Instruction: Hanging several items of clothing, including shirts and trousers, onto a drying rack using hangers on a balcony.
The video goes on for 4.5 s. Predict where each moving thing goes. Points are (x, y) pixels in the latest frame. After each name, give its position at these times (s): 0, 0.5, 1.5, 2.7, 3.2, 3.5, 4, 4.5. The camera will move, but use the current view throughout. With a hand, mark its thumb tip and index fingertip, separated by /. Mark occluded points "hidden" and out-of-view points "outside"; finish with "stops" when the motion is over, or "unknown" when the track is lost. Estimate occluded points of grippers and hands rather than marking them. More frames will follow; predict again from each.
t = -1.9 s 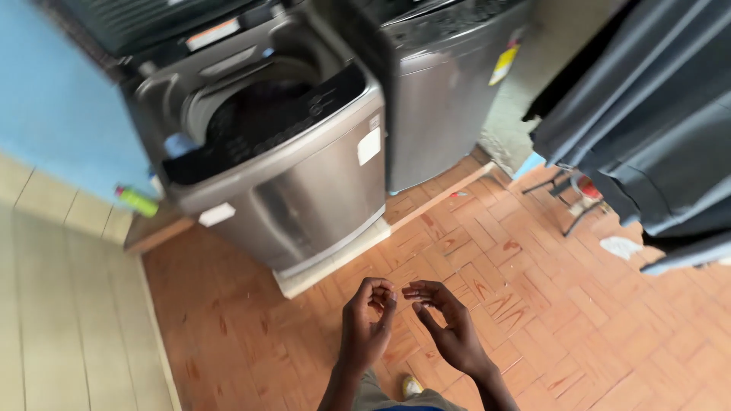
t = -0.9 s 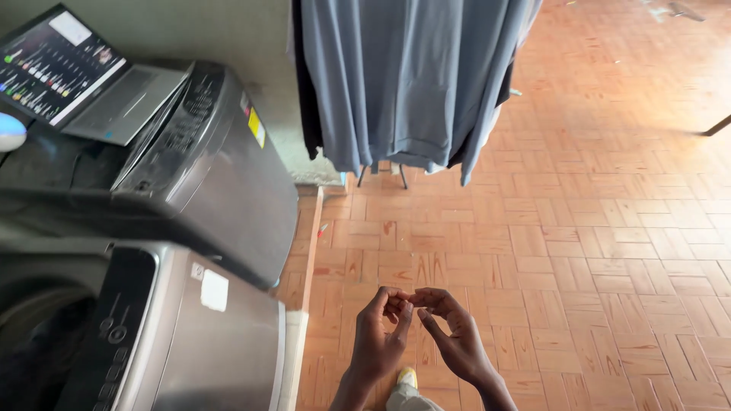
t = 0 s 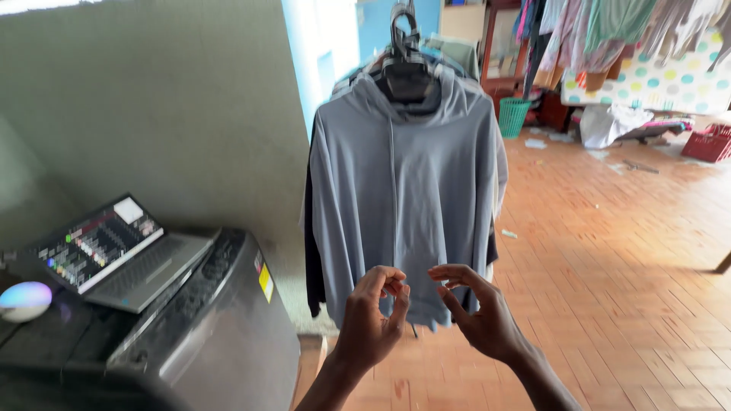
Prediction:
light blue hoodie on a hanger: (405, 200) (405, 200) (393, 162) (360, 151) (339, 168) (349, 202) (404, 288) (490, 394)
left hand: (406, 286)/(401, 278) (370, 180)/(357, 153) (337, 115)/(337, 107) (285, 99)/(287, 91) (275, 132)/(276, 125) (291, 179)/(294, 174) (340, 268)/(346, 262) (434, 346)/(422, 338)
right hand: (441, 290)/(434, 271) (450, 186)/(449, 162) (482, 120)/(476, 102) (445, 72)/(437, 56) (445, 112)/(440, 94) (476, 169)/(472, 156) (527, 291)/(522, 273) outside

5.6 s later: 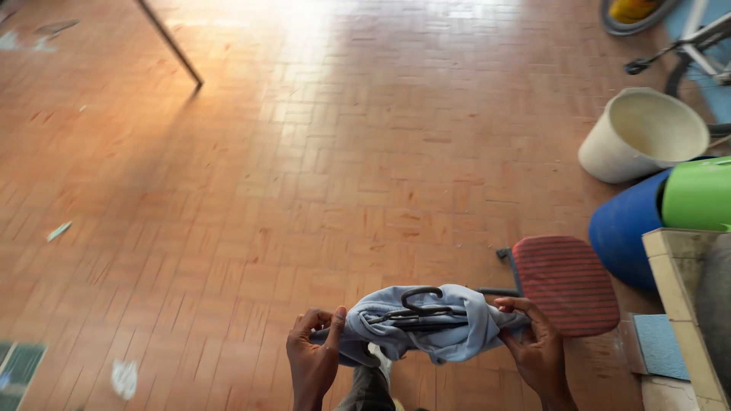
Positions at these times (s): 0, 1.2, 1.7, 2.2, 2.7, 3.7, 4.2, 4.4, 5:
light blue hoodie on a hanger: (420, 328) (443, 45) outside outside outside outside outside outside outside
left hand: (341, 309)/(335, 325) (393, 22)/(388, 35) outside outside outside outside outside outside outside
right hand: (495, 331)/(499, 303) (490, 65)/(492, 51) outside outside outside outside outside outside outside

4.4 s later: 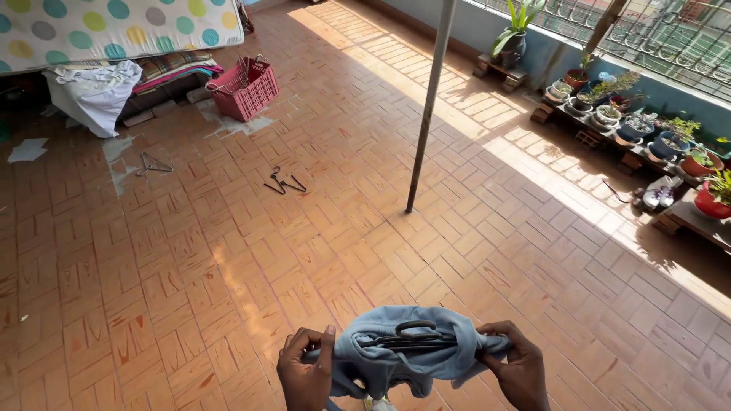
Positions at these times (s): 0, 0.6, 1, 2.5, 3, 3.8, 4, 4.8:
light blue hoodie on a hanger: (405, 352) (348, 245) (315, 201) (184, 161) (118, 120) outside outside hidden
left hand: (330, 329)/(323, 346) (278, 222)/(277, 236) (252, 195)/(253, 205) (154, 165)/(143, 163) (63, 94)/(42, 87) unknown
right hand: (474, 354)/(479, 334) (408, 225)/(395, 203) (352, 153)/(343, 136) (152, 94)/(130, 70) (68, 42)/(40, 4) outside outside unknown

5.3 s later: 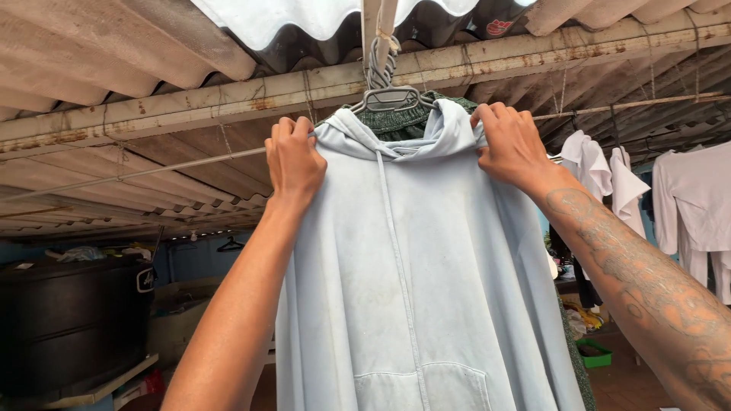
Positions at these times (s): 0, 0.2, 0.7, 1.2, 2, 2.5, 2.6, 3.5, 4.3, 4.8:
left hand: (310, 138)/(309, 131) (333, 148)/(317, 119) (378, 186)/(350, 139) (394, 153)/(349, 116) (389, 170)/(358, 129) (400, 207)/(365, 149) (400, 234)/(371, 170) outside outside outside
right hand: (487, 146)/(477, 120) (469, 156)/(463, 114) (410, 192)/(425, 137) (410, 169)/(442, 110) (431, 180)/(444, 137) (424, 211)/(434, 163) (422, 227)/(429, 176) outside outside outside

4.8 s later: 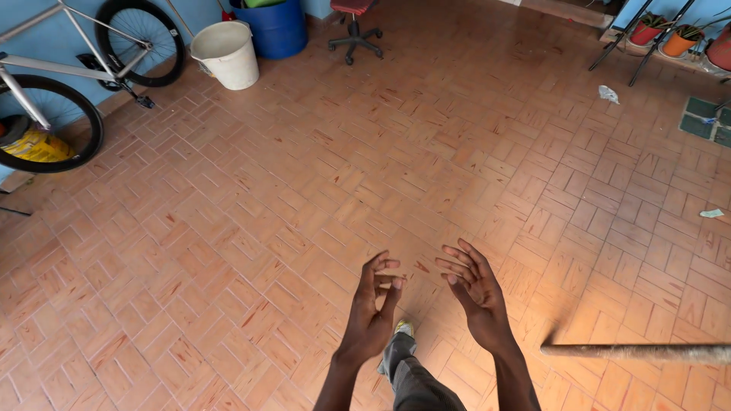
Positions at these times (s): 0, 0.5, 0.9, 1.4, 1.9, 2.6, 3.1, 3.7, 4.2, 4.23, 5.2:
left hand: (398, 282)/(388, 254) (404, 129)/(398, 114) (403, 38)/(403, 32) outside outside outside outside outside outside outside outside
right hand: (452, 278)/(458, 242) (440, 135)/(444, 111) (434, 61)/(442, 45) (439, 0)/outside outside outside outside outside outside outside outside

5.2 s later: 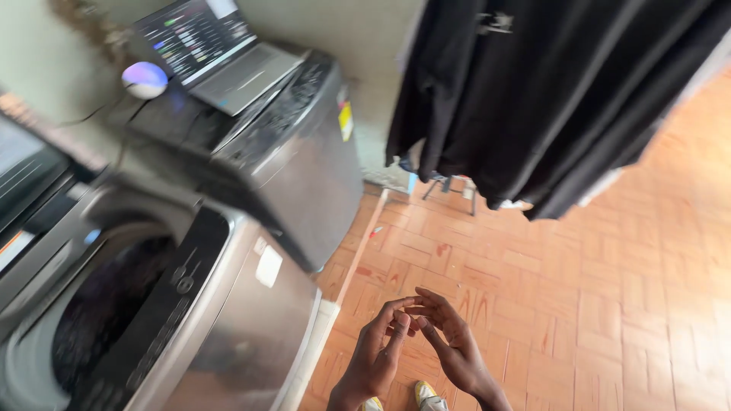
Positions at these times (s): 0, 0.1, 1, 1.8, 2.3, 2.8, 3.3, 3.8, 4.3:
black hoodie on a hanger: (548, 91) (548, 91) (548, 91) (548, 91) (575, 33) (589, 26) outside outside (534, 93)
left hand: (406, 314)/(418, 300) (417, 314)/(430, 302) (535, 160)/(533, 148) outside outside outside outside outside outside
right hand: (421, 322)/(418, 289) (430, 323)/(429, 291) (591, 184)/(585, 166) outside outside outside outside outside (713, 19)/(717, 14)

